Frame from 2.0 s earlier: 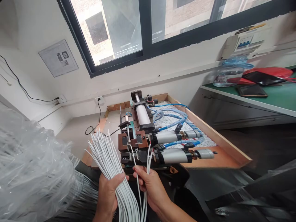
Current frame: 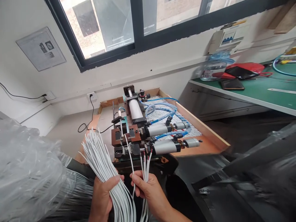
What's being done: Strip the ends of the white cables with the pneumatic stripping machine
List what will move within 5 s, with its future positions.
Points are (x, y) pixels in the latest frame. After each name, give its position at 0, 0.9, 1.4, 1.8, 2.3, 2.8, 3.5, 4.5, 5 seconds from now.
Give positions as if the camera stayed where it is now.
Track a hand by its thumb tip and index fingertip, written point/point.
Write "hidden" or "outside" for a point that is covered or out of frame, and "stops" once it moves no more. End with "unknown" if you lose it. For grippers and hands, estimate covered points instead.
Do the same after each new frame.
large bundle of white cables: (109, 178) (108, 178) (112, 178) (108, 175) (106, 171) (111, 176) (109, 176) (108, 174) (109, 173)
small bunch of white cables: (145, 175) (139, 188) hidden hidden hidden hidden hidden hidden hidden
white cable: hidden hidden (122, 164) (127, 171) (129, 163) (134, 166) (143, 179) hidden hidden
white cable: hidden hidden hidden hidden hidden (123, 166) (131, 178) hidden hidden
left hand: (119, 177)/(116, 172) (118, 176)/(115, 172) (124, 177)/(121, 170) (116, 172)/(114, 168) (115, 168)/(112, 163) (123, 178)/(119, 171) (119, 175)/(116, 172) (118, 171)/(116, 169) (121, 171)/(117, 168)
right hand: (132, 174)/(132, 184) (135, 197)/(137, 204) (122, 169)/(121, 176) (126, 166)/(123, 172) (127, 157)/(125, 160) (123, 166)/(123, 171) (131, 176)/(133, 187) (128, 164)/(128, 173) (121, 166)/(120, 171)

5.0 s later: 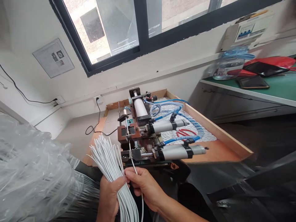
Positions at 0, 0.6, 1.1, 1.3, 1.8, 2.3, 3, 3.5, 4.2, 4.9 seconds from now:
small bunch of white cables: (136, 173) (143, 173) (146, 170) (142, 169) (147, 171) (142, 167) (150, 176) (147, 176) (142, 170) (149, 173)
left hand: (127, 176)/(124, 173) (129, 179)/(126, 173) (124, 173)/(120, 171) (126, 175)/(122, 171) (126, 177)/(123, 173) (126, 176)/(123, 170) (126, 181)/(124, 177) (130, 183)/(127, 174) (129, 181)/(126, 172) (127, 179)/(124, 176)
right hand: (127, 170)/(126, 175) (130, 171)/(129, 177) (133, 162)/(135, 172) (129, 163)/(128, 169) (134, 164)/(134, 174) (131, 163)/(132, 172) (134, 175)/(138, 186) (133, 172)/(131, 177) (130, 164)/(129, 169) (134, 170)/(137, 180)

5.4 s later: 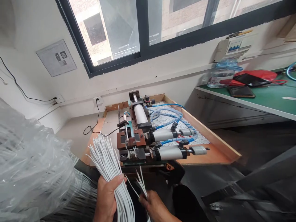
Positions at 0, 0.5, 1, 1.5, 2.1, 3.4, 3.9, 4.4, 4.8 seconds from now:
large bundle of white cables: (113, 176) (116, 190) (115, 193) (113, 176) (120, 180) (115, 178) stops
small bunch of white cables: (144, 191) outside hidden hidden hidden hidden hidden hidden hidden
small bunch of white cables: hidden hidden (126, 183) (134, 167) (140, 167) (142, 167) (147, 176) (144, 174) (147, 171)
left hand: (122, 175)/(119, 173) (123, 183)/(122, 180) (127, 195)/(125, 183) (121, 174)/(119, 172) (129, 180)/(126, 173) (125, 176)/(122, 175) (126, 178)/(124, 177) (128, 181)/(126, 178) (126, 178)/(123, 177)
right hand: (138, 198)/(141, 205) outside (129, 188)/(126, 195) (133, 162)/(130, 167) (129, 162)/(128, 167) (131, 162)/(133, 173) (133, 171)/(133, 180) (129, 171)/(129, 178) (134, 167)/(136, 177)

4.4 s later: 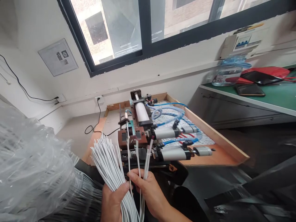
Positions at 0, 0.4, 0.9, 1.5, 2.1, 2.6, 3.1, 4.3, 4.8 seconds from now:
large bundle of white cables: (116, 183) (115, 181) (116, 181) (116, 181) (113, 178) (116, 183) (115, 182) (117, 186) (111, 179)
small bunch of white cables: (145, 175) (149, 172) (147, 175) (142, 171) (144, 167) (148, 174) (144, 169) (146, 177) (146, 168)
left hand: (129, 183)/(126, 179) (126, 179)/(123, 178) (128, 179)/(127, 177) (128, 180)/(126, 176) (124, 178)/(121, 174) (130, 186)/(126, 180) (126, 182)/(122, 176) (130, 187)/(127, 179) (123, 179)/(121, 175)
right hand: (130, 172)/(130, 179) (135, 168)/(137, 178) (133, 171)/(132, 179) (130, 171)/(130, 178) (132, 163)/(132, 169) (135, 170)/(132, 176) (133, 163)/(130, 168) (130, 176)/(130, 179) (133, 162)/(131, 167)

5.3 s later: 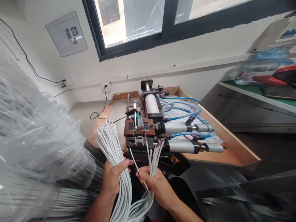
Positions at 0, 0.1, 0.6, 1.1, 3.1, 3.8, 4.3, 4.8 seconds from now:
large bundle of white cables: (118, 163) (119, 168) (121, 175) (121, 175) (122, 126) (124, 125) (121, 135) (119, 154)
small bunch of white cables: (153, 171) (154, 181) (153, 199) (150, 199) hidden hidden hidden hidden
white cable: (140, 175) (140, 183) (139, 196) (137, 196) (137, 138) (140, 138) (140, 148) (144, 166)
red-handled scissors: hidden hidden hidden hidden (153, 128) (154, 130) (173, 132) (189, 133)
left hand: (128, 161)/(123, 154) (130, 166)/(125, 158) (132, 175)/(129, 167) (131, 176)/(128, 166) (131, 125)/(128, 122) (133, 125)/(131, 123) (131, 134)/(129, 130) (133, 152)/(128, 147)
right hand: (140, 170)/(138, 178) (141, 182)/(141, 193) (142, 201)/(141, 215) (142, 200)/(141, 215) (145, 129)/(146, 130) (144, 130)/(150, 132) unknown

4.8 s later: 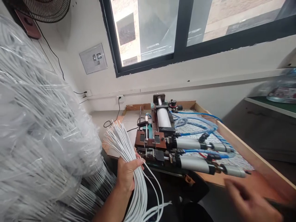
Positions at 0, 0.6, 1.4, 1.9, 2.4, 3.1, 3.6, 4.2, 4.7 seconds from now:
large bundle of white cables: (130, 160) (123, 156) (125, 154) (129, 161) (127, 166) (132, 173) (129, 167) (135, 172) (133, 171)
white cable: (153, 175) (151, 164) (148, 161) (154, 176) (159, 185) hidden hidden hidden hidden
white cable: hidden hidden hidden hidden hidden (146, 166) (150, 163) (153, 166) (161, 168)
white cable: hidden hidden hidden hidden hidden hidden hidden (143, 158) (151, 163)
left hand: (143, 160)/(139, 155) (132, 154)/(128, 152) (134, 153)/(130, 151) (138, 159)/(135, 156) (137, 163)/(135, 162) (142, 172)/(141, 169) (137, 165)/(135, 164) (145, 173)/(142, 165) (143, 172)/(141, 169)
right hand: (216, 184)/(212, 184) (152, 166)/(147, 170) (148, 159)/(146, 162) (148, 175)/(148, 181) (152, 187)/(148, 190) (145, 165)/(143, 172) (150, 159)/(146, 163) (145, 161)/(143, 166) (150, 160)/(148, 165)

